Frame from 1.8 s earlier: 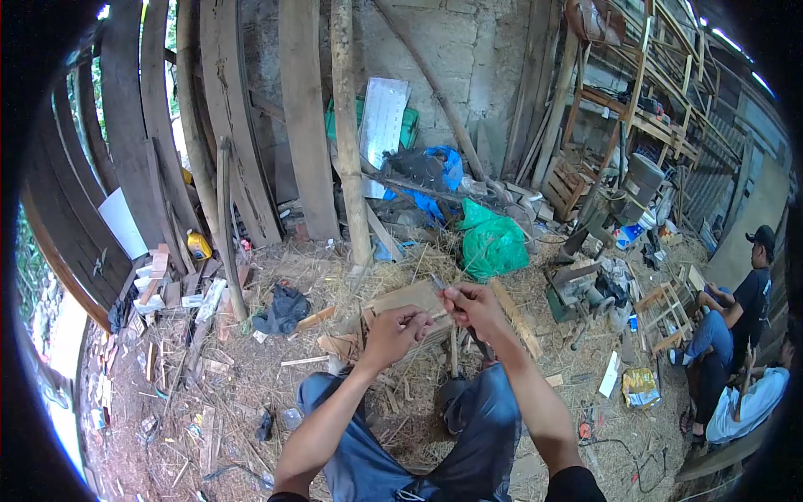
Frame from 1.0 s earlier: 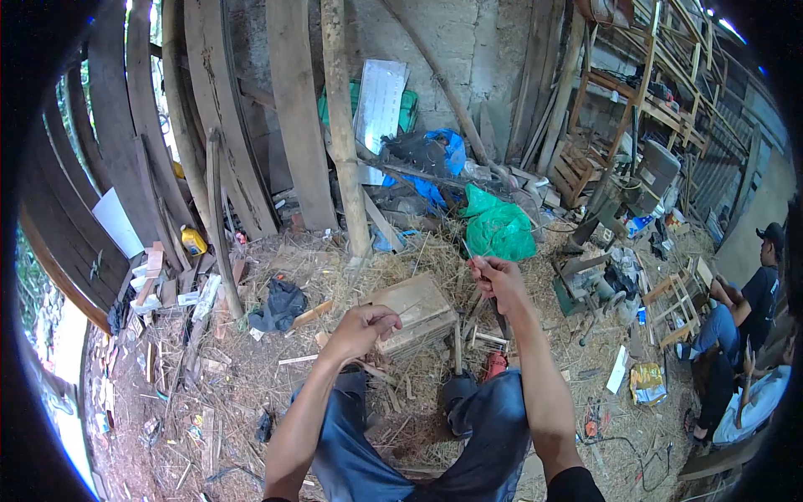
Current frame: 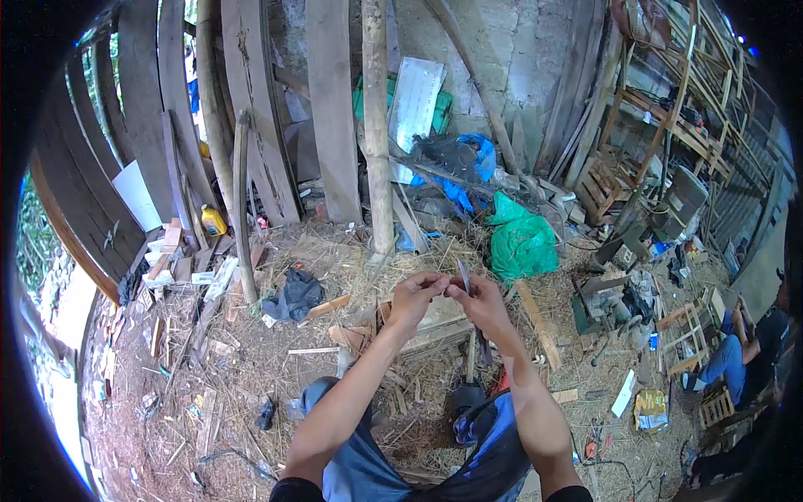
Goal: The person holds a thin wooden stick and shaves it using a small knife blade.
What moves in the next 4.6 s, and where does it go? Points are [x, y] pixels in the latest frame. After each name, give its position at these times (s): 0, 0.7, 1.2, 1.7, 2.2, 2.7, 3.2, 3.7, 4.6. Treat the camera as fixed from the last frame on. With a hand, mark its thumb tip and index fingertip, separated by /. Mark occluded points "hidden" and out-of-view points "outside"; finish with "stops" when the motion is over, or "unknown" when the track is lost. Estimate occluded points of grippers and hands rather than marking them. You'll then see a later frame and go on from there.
small knife with dark handle: [473, 309] [490, 304] [494, 299] [493, 302] [494, 303] [492, 302] [503, 300] [526, 291] [488, 304]
thin wooden stick: [442, 281] [385, 262] [425, 288] [458, 288] [464, 284] [459, 295] [441, 293] [429, 292] [454, 297]
left hand: [446, 279]/[448, 278] [377, 242]/[378, 237] [428, 261]/[430, 256] [455, 298]/[453, 297] [452, 293]/[449, 292] [451, 300]/[452, 303] [431, 296]/[434, 297] [423, 300]/[423, 299] [438, 299]/[441, 303]
right hand: [451, 289]/[450, 287] [467, 298]/[470, 295] [485, 273]/[478, 271] [485, 269]/[476, 267] [489, 268]/[483, 266] [484, 278]/[478, 282] [504, 268]/[499, 269] [521, 260]/[515, 262] [481, 273]/[472, 276]

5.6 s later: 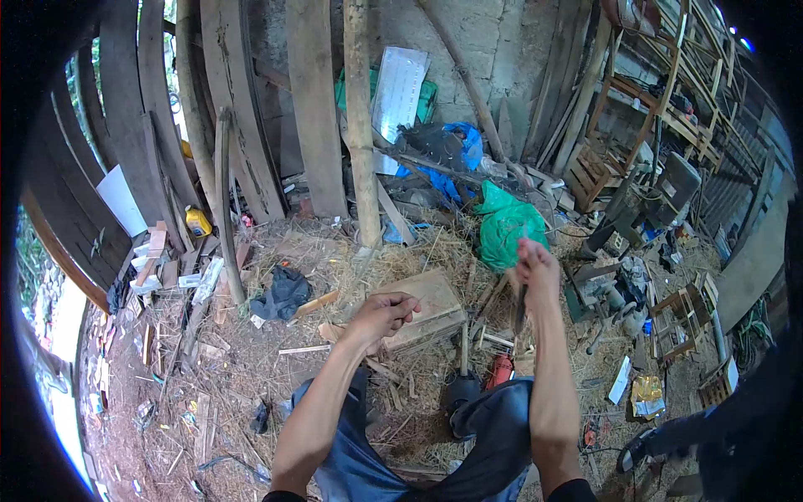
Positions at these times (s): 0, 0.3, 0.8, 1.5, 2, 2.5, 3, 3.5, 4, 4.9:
small knife with dark handle: [522, 282] [488, 284] [461, 297] [510, 292] [512, 277] [479, 295] [488, 284] [472, 293] [519, 292] [448, 293]
thin wooden stick: [424, 302] [426, 282] [425, 272] [407, 267] [427, 279] [454, 287] [442, 292] [441, 285] [412, 294] [409, 258]
left hand: [415, 299]/[418, 309] [418, 290]/[423, 295] [418, 267]/[418, 267] [397, 260]/[395, 250] [420, 287]/[418, 282] [440, 303]/[441, 297] [431, 304]/[430, 298] [422, 299]/[424, 292] [398, 306]/[403, 301] [416, 266]/[417, 269]
right hand: [519, 244]/[511, 247] [468, 268]/[474, 252] [449, 280]/[442, 280] [479, 275]/[483, 277] [503, 256]/[512, 228] [469, 274]/[461, 281] [482, 263]/[475, 272] [464, 271]/[460, 279] [518, 246]/[514, 253] [437, 275]/[433, 272]

